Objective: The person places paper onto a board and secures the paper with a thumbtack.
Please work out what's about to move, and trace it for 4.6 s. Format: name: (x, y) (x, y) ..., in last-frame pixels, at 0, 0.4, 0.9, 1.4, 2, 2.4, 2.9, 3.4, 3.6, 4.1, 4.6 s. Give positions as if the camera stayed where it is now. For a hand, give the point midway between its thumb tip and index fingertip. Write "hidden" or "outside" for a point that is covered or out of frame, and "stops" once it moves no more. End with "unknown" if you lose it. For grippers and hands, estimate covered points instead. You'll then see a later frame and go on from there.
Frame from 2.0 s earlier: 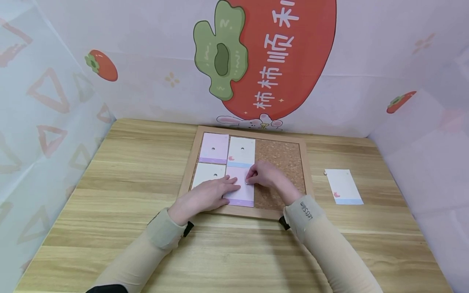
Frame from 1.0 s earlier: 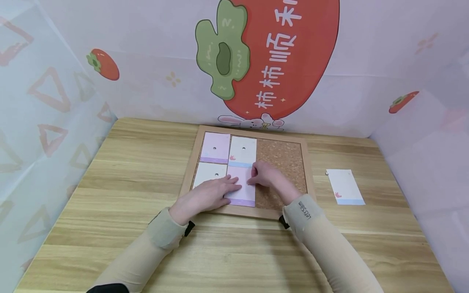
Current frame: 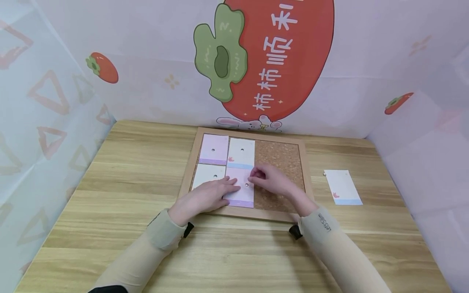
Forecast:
white note paper with blue stripe: (343, 187) (343, 187) (343, 187) (343, 187) (343, 187) (344, 188) (347, 187) (346, 187) (347, 182) (329, 173) (300, 179)
right hand: (246, 180) (270, 182) (304, 182) (332, 180) (345, 188) (347, 187) (355, 184) (356, 184) (355, 180) (337, 175) (307, 180)

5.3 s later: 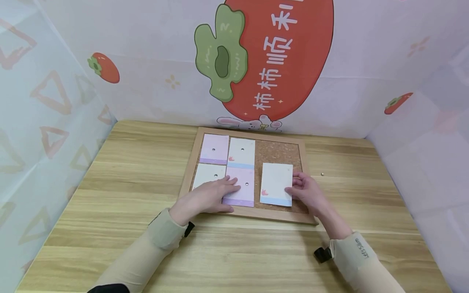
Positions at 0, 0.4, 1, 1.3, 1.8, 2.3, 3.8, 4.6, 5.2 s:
white note paper with blue stripe: (276, 184) (273, 186) (270, 187) stops
right hand: (283, 185) (281, 183) (280, 181) (276, 186) (274, 189) (274, 190) (274, 191) (310, 176) (323, 172)

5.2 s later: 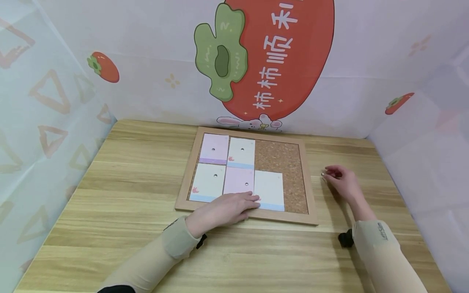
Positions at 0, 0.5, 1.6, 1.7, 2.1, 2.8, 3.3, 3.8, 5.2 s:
small metal thumbtack: (322, 174) (321, 175) (320, 172) (319, 172) (314, 170) (304, 170) (291, 180) (287, 177) (277, 184)
right hand: (323, 172) (320, 173) (319, 171) (319, 170) (313, 169) (302, 170) (288, 180) (283, 180) (275, 185)

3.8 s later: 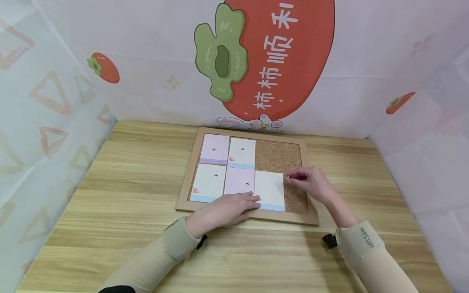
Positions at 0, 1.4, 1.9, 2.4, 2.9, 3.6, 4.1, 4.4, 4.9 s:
small metal thumbtack: (287, 177) (278, 184) (274, 185) (268, 188) stops
right hand: (283, 180) (276, 185) (271, 186) stops

